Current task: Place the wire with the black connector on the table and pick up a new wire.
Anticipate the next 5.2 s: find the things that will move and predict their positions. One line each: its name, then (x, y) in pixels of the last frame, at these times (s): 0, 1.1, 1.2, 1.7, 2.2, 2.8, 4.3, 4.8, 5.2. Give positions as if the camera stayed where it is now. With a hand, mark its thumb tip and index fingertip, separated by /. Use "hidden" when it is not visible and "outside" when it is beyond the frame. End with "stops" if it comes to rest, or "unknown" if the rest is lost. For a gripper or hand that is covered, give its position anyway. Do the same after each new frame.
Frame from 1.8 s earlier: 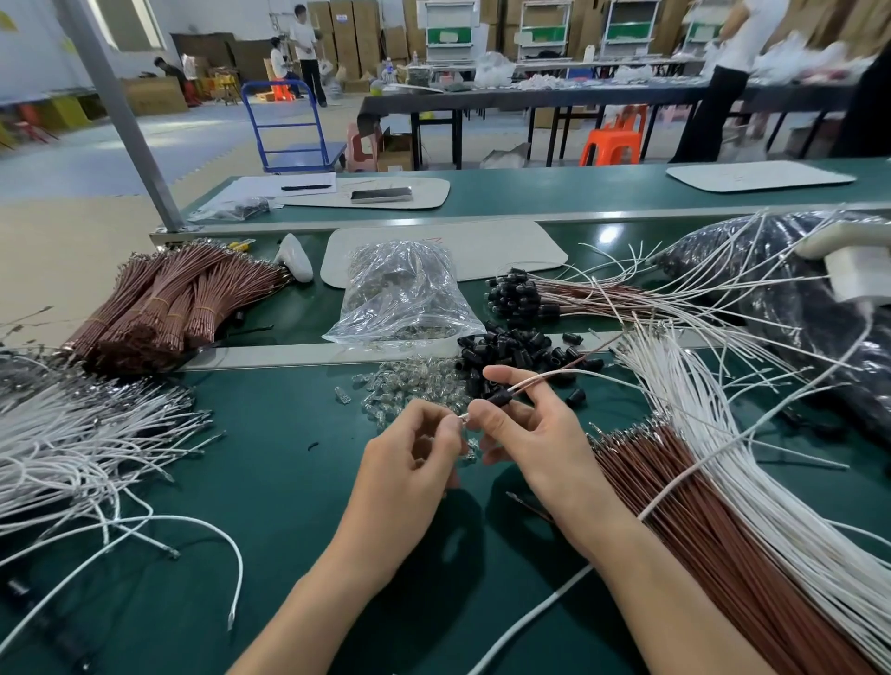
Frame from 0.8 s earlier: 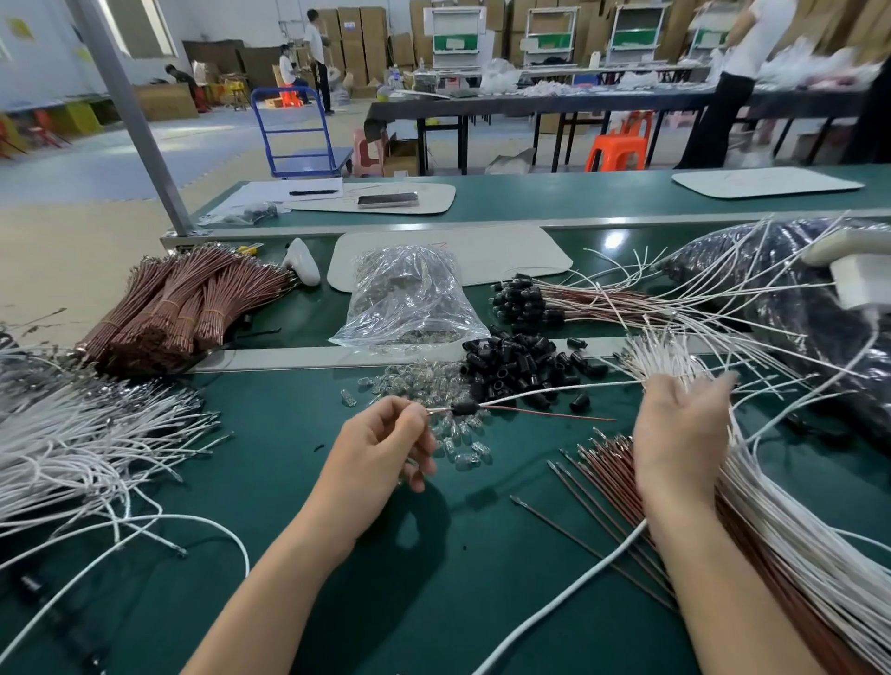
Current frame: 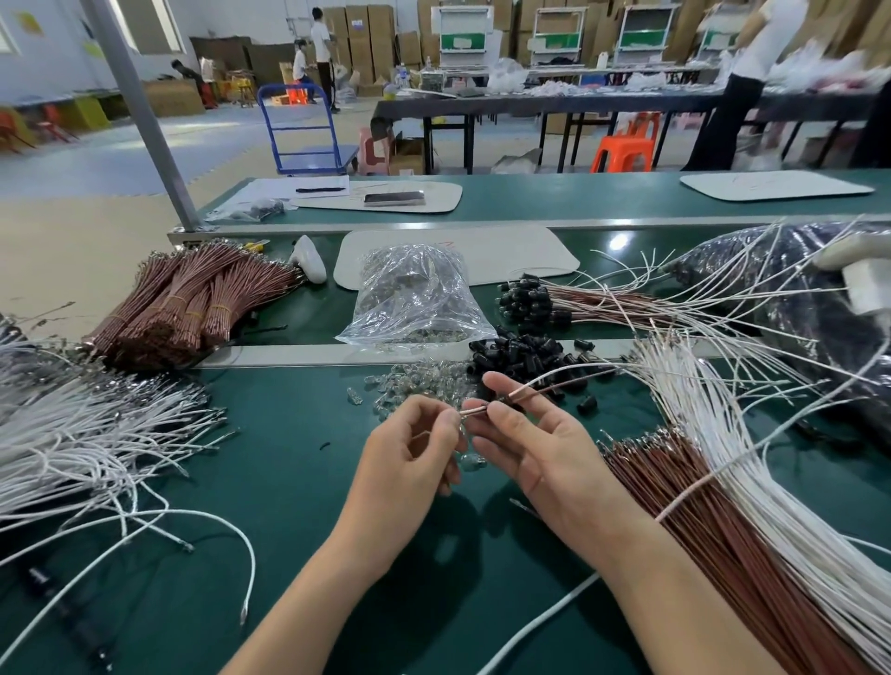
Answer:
white and brown wire pair with black connector: (532, 381) (536, 386) (536, 385) (537, 404) (551, 402) (566, 400) (555, 403) stops
left hand: (451, 412)/(462, 432) (451, 414)/(457, 434) (452, 416)/(456, 435) (458, 416)/(467, 432) (443, 403)/(450, 417) (467, 432)/(470, 423) (471, 423)/(471, 410) (468, 431)/(471, 416) (466, 434)/(471, 416)
right hand: (495, 408)/(480, 378) (476, 414)/(479, 383) (474, 415)/(478, 384) (470, 415)/(455, 416) (487, 404)/(474, 409) (508, 395)/(494, 409) (494, 403)/(477, 417) (489, 409)/(476, 416) (486, 415)/(476, 424)

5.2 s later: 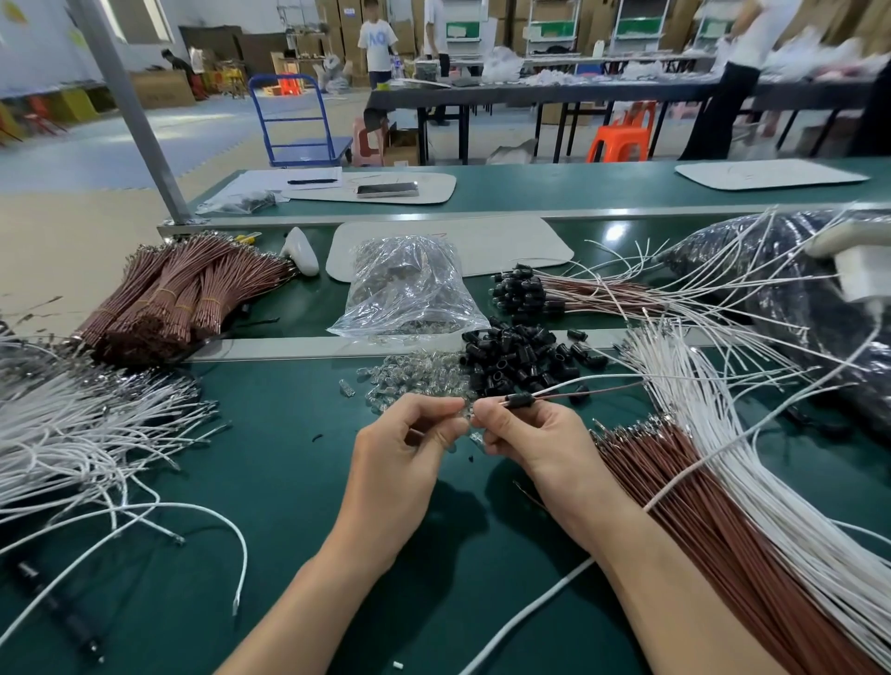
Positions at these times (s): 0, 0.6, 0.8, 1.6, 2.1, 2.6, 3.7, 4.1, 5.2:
white and brown wire pair with black connector: (544, 394) (543, 396) (543, 397) (541, 397) (528, 377) (525, 373) (512, 393) (518, 399) (506, 402)
small clear plastic insert: (466, 409) (471, 413) (470, 416) (462, 413) (446, 393) hidden hidden hidden hidden
left hand: (459, 424)/(463, 406) (467, 424)/(469, 404) (467, 428)/(469, 410) (461, 425)/(461, 407) (442, 404)/(445, 391) (451, 411)/(451, 399) (455, 419)/(459, 398) (464, 413)/(441, 393) (451, 404)/(430, 422)
right hand: (479, 405)/(469, 415) (475, 405)/(465, 415) (480, 410)/(466, 413) (479, 412)/(461, 417) (510, 376)/(483, 384) (505, 389)/(479, 370) (479, 403)/(459, 392) (477, 401)/(467, 388) (470, 402)/(456, 399)

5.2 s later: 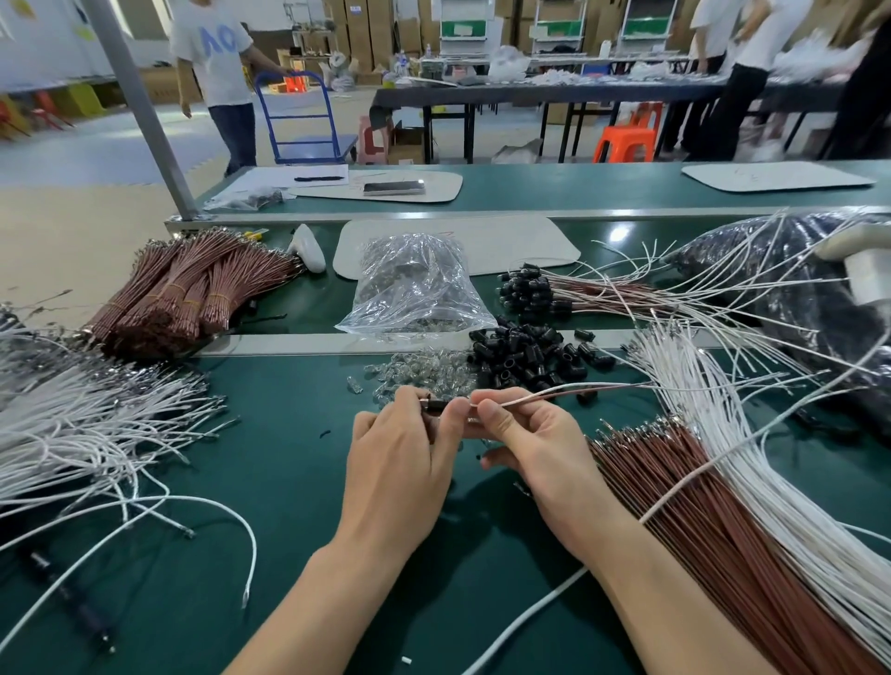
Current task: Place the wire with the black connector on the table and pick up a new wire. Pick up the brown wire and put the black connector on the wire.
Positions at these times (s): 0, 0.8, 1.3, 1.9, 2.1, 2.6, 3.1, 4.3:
white and brown wire pair with black connector: (515, 401) (514, 404) (520, 404) (533, 393) (531, 402) (533, 405) (480, 356) (617, 273)
left hand: (460, 402)/(438, 420) (449, 393)/(422, 428) (455, 399)/(431, 446) (461, 403)/(458, 405) (471, 408)/(467, 398) (459, 407)/(452, 429) (377, 353)/(394, 358) (541, 282)/(536, 251)
right hand: (479, 400)/(465, 397) (473, 403)/(461, 399) (490, 399)/(470, 400) (493, 385)/(468, 385) (477, 397)/(459, 404) (469, 408)/(457, 422) (541, 365)/(527, 354) (702, 252)/(701, 230)

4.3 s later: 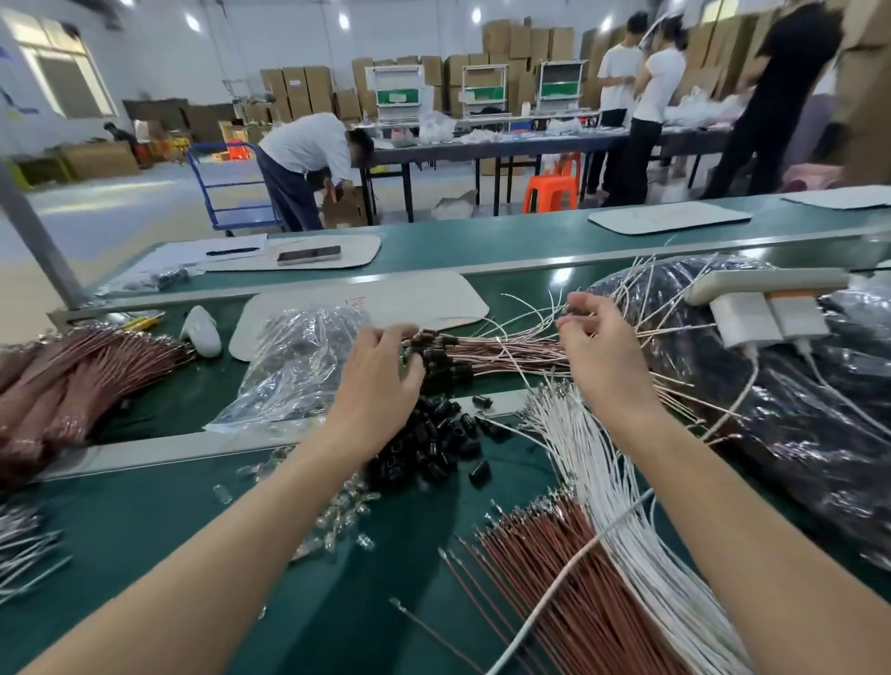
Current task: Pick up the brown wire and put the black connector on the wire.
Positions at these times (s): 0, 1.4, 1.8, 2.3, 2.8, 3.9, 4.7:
brown wire: hidden (370, 528) (344, 488) (336, 481) (329, 484) (325, 498) (324, 491)
black connector: hidden (484, 456) (460, 458) (447, 464) (440, 467) (414, 475) (415, 474)
left hand: (420, 357)/(415, 324) (259, 522)/(290, 511) (226, 514)/(256, 499) (220, 511)/(250, 496) (219, 511)/(248, 496) (234, 513)/(262, 518) (243, 520)/(265, 528)
right hand: (568, 315)/(567, 291) (465, 458)/(464, 440) (468, 458)/(455, 435) (452, 468)/(441, 439) (444, 473)/(431, 444) (418, 488)/(417, 454) (417, 488)/(416, 457)

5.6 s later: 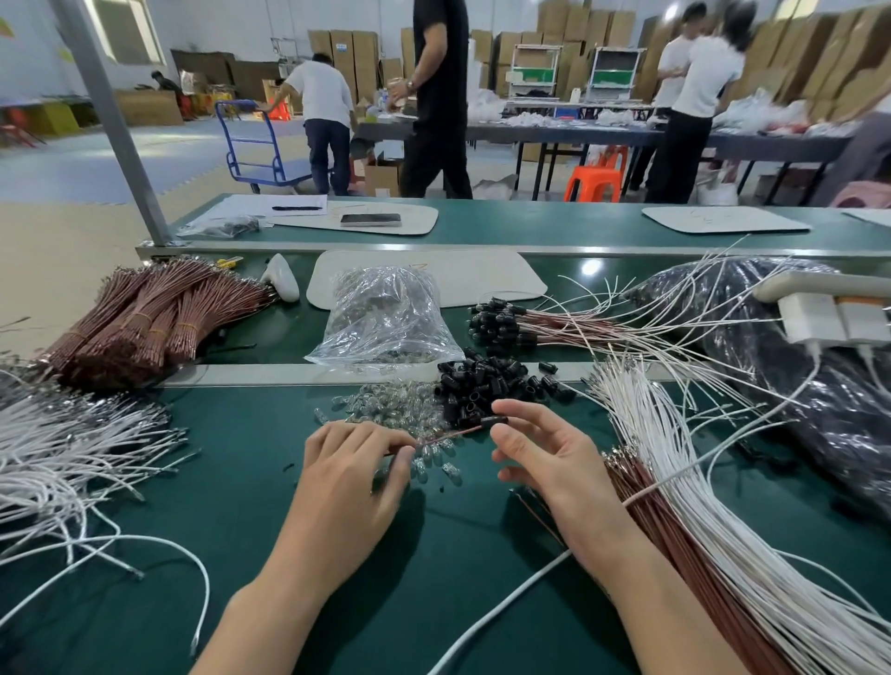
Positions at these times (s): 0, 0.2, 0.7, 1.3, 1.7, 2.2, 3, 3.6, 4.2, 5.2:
brown wire: (420, 443) (436, 447) (445, 450) (490, 418) (498, 415) (518, 402) (798, 423) (795, 419) (715, 393) (635, 388)
black connector: (494, 420) (483, 431) (461, 447) (487, 421) (476, 428) (477, 429) (706, 408) (703, 405) hidden hidden
white wire: hidden hidden hidden hidden hidden hidden (623, 416) (615, 419) (408, 400) (364, 439)
left hand: (410, 452)/(414, 452) (427, 459)/(427, 457) (439, 460)/(440, 454) (438, 460)/(431, 455) (434, 462)/(431, 458) (439, 470)/(439, 466) (616, 412)/(625, 393) (556, 327)/(550, 331) (282, 429)/(279, 419) (473, 390)/(473, 383)
right hand: (495, 433)/(490, 406) (483, 440)/(478, 413) (462, 453)/(454, 428) (488, 432)/(481, 405) (474, 435)/(469, 409) (475, 433)/(468, 408) (722, 413)/(724, 395) (714, 408)/(715, 392) (643, 393)/(643, 377) (571, 412)/(568, 401)

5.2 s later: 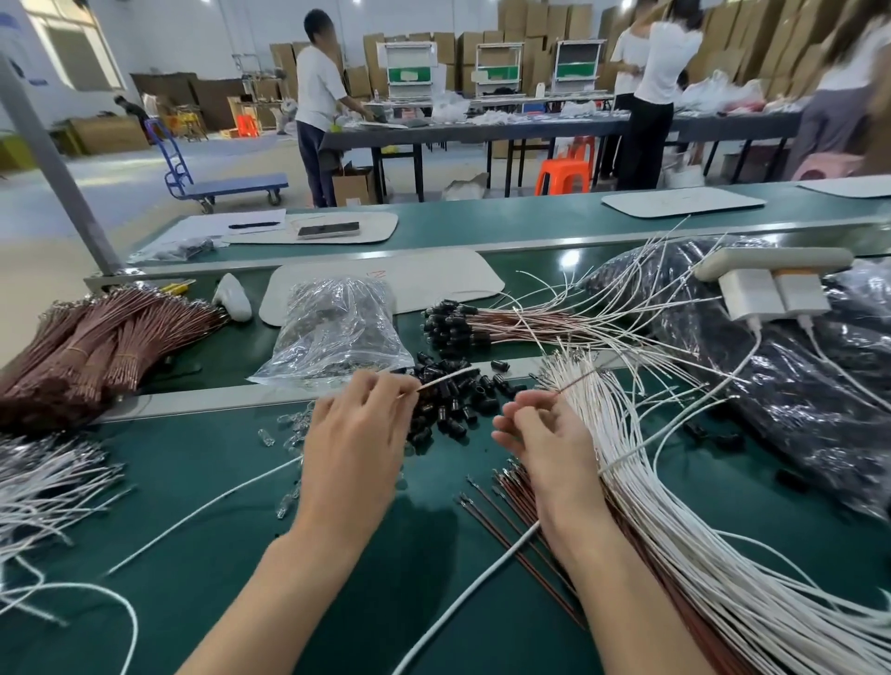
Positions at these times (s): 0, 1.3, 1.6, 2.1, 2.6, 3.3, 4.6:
brown wire: (574, 381) (511, 404) (507, 408) (516, 405) (515, 403) (502, 419) (508, 415)
black connector: hidden (454, 431) (456, 434) (474, 422) (471, 409) (449, 413) (445, 429)
white wire: (295, 461) (219, 527) (221, 526) (219, 526) (217, 525) (219, 530) (220, 535)
left hand: (408, 399)/(409, 391) (374, 441)/(375, 435) (373, 441)/(378, 435) (373, 443)/(375, 437) (369, 442)/(369, 440) (381, 447)/(384, 442) (388, 451)/(392, 453)
right hand: (515, 411)/(510, 401) (456, 416)/(440, 406) (456, 410)/(439, 408) (478, 414)/(453, 401) (480, 404)/(466, 390) (456, 414)/(449, 397) (441, 416)/(432, 405)

